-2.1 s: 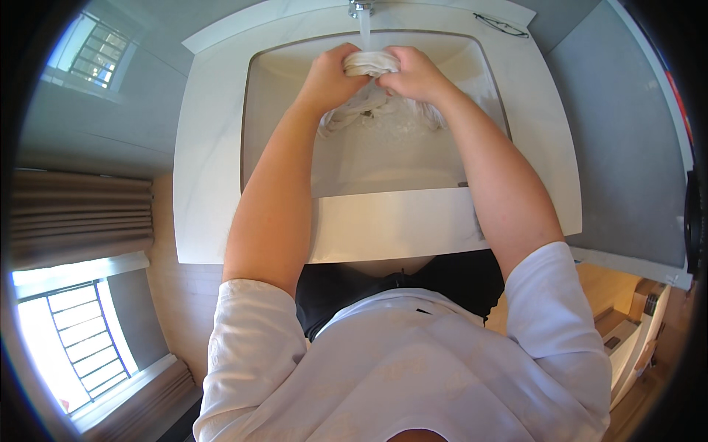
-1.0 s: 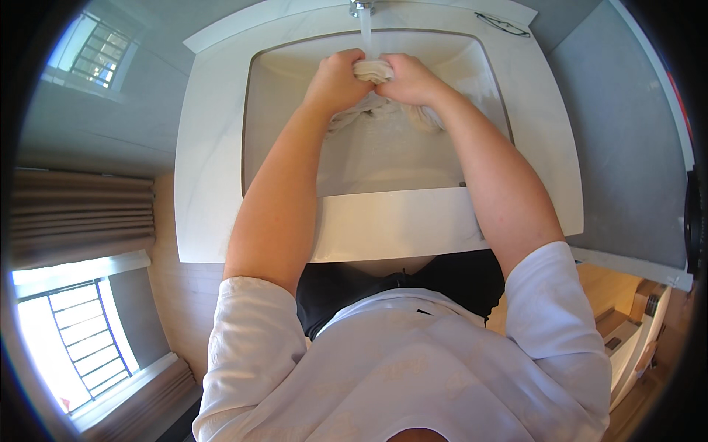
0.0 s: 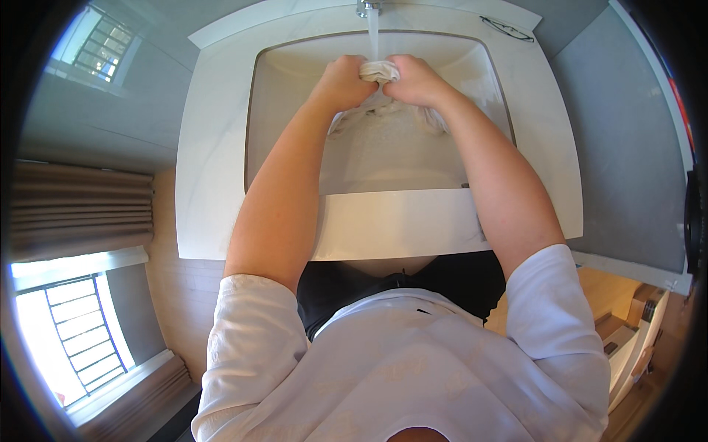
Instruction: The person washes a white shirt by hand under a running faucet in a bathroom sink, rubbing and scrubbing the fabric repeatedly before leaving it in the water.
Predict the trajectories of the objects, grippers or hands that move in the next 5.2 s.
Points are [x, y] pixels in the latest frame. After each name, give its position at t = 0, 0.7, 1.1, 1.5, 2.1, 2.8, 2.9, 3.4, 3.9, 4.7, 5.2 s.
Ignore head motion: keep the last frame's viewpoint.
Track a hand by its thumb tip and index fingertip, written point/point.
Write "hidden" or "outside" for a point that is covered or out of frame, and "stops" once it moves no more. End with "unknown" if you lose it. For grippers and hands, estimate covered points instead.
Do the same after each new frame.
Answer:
white shirt: [378, 77] [380, 87] [382, 87] [379, 80] [375, 85] [380, 81] [380, 84] [404, 66] [418, 72] [409, 73] [387, 86]
left hand: [374, 84]/[369, 79] [374, 102]/[369, 100] [378, 101]/[374, 98] [377, 82]/[374, 76] [368, 58]/[368, 40] [350, 44]/[353, 31] [353, 43]/[356, 31] [400, 65]/[393, 55] [415, 90]/[405, 76] [405, 93]/[401, 76] [361, 115]/[344, 97]
right hand: [385, 90]/[382, 75] [388, 104]/[383, 90] [383, 103]/[382, 88] [382, 81]/[380, 68] [372, 77]/[364, 62] [358, 84]/[354, 68] [358, 83]/[355, 72] [410, 36]/[388, 37] [465, 23]/[439, 12] [468, 28]/[442, 20] [439, 28]/[417, 33]

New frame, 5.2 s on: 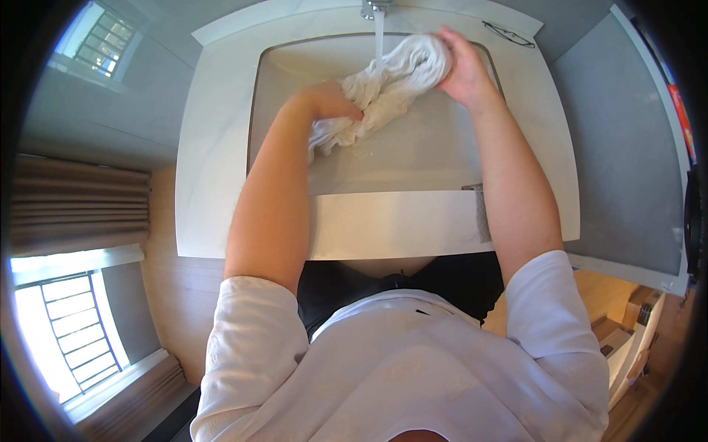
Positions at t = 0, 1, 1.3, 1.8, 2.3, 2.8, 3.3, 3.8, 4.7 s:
white shirt: [384, 88] [380, 110] stops
left hand: [358, 117]/[341, 98] [358, 97]/[341, 87] [360, 103]/[344, 89] [361, 109]/[345, 89] stops
right hand: [437, 31]/[414, 36] [406, 89]/[412, 81] [404, 96]/[410, 87] stops

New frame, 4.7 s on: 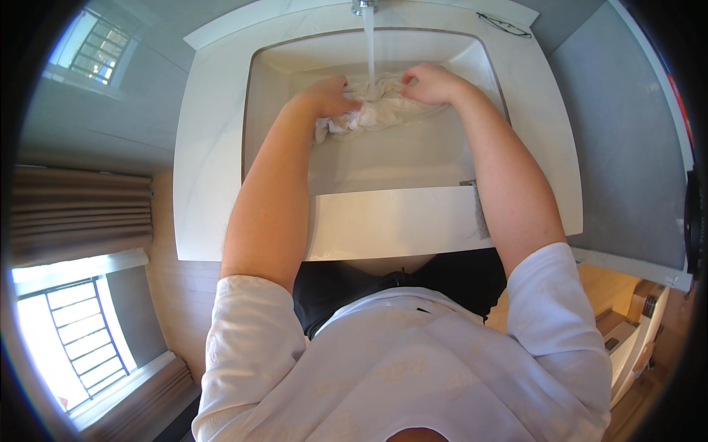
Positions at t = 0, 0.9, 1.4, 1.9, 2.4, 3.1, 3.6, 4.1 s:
white shirt: [378, 107] [374, 102] [369, 94] [367, 100] stops
left hand: [358, 108]/[343, 87] [348, 120]/[339, 91] [365, 101]/[351, 89] [338, 95]/[337, 65] [368, 134]/[359, 84] [368, 127]/[358, 82] [368, 128]/[359, 86] [369, 122]/[361, 86]
right hand: [403, 94]/[407, 84] [401, 123]/[400, 82] [391, 91]/[401, 82] [393, 93]/[392, 68] [384, 115]/[385, 76] [379, 114]/[382, 74] [380, 114]/[382, 74] [380, 105]/[384, 79]

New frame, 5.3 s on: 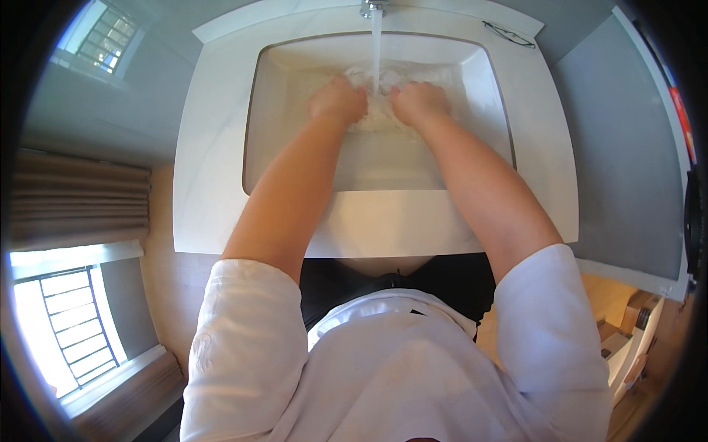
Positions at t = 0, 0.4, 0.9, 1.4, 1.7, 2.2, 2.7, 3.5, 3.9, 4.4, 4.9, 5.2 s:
white shirt: [378, 104] [379, 107] [375, 108] [399, 104] stops
small gray cloth: hidden [453, 177] [453, 177] [447, 163] [450, 159] [495, 92] [477, 66] [466, 64] [461, 64] [476, 61] hidden hidden
right hand: [394, 91]/[409, 96] [394, 93]/[402, 101] [392, 91]/[403, 100] [441, 164]/[440, 151] [443, 144]/[437, 138] [507, 68]/[488, 70] [466, 42]/[459, 41] [452, 36]/[459, 61] [455, 48]/[447, 52] [467, 64]/[461, 60] [439, 45]/[455, 72] [444, 26]/[466, 48]

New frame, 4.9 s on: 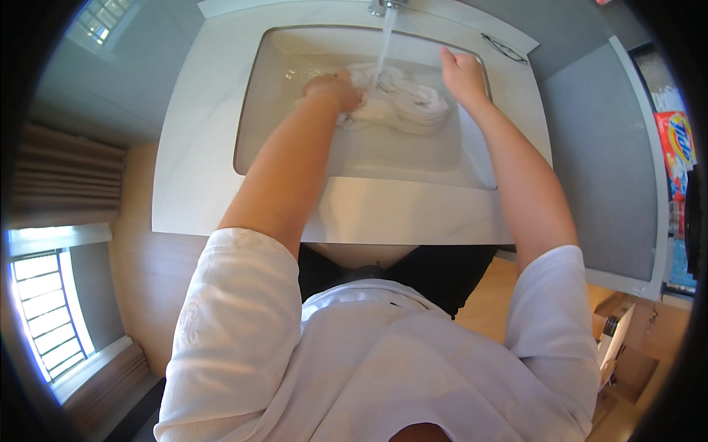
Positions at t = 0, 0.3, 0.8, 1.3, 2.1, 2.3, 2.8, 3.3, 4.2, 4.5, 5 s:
white shirt: [392, 101] [387, 99] [384, 100] [386, 100] [380, 100] [380, 97] [378, 99] [376, 97] [377, 98] [378, 96] [366, 99]
small gray cloth: hidden hidden hidden hidden [549, 145] [562, 143] [505, 197] [510, 215] [539, 213] stops
left hand: [358, 92]/[337, 78] [353, 92]/[332, 77] [354, 92]/[335, 80] [350, 90]/[331, 80] [343, 91]/[329, 79] stops
right hand: [433, 49]/[444, 75] [441, 31]/[458, 54] [523, 6]/[524, 24] [449, 53]/[468, 61] [569, 137]/[560, 138] [584, 139]/[580, 136] [518, 212]/[519, 206] [513, 210]/[525, 201] [553, 118]/[565, 117] [449, 34]/[451, 40] [379, 100]/[385, 78]

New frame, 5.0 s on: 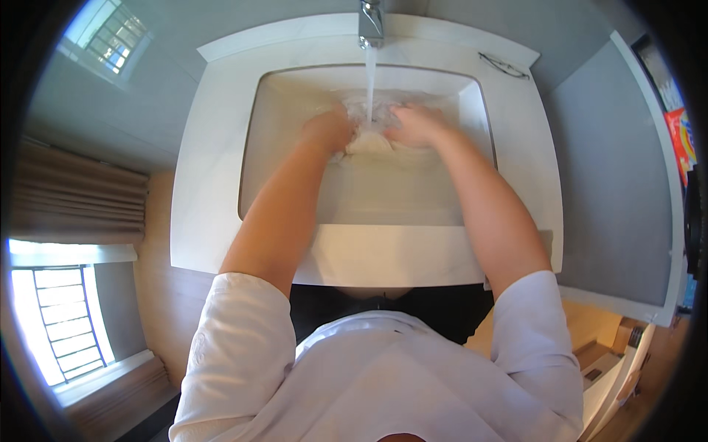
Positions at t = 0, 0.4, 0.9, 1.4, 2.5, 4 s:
white shirt: [374, 130] [378, 130] [369, 126] [373, 131] [348, 130] [368, 127]
chrome faucet lever: [371, 4] [371, 4] [371, 4] [371, 4] outside hidden
left hand: [352, 122]/[336, 114] [357, 122]/[343, 114] [353, 120]/[348, 91] [369, 157]/[372, 105] outside [363, 139]/[366, 114]
right hand: [386, 132]/[391, 108] [394, 130]/[396, 107] [391, 149]/[389, 109] [392, 159]/[389, 105] [377, 153]/[382, 115] [384, 137]/[381, 116]

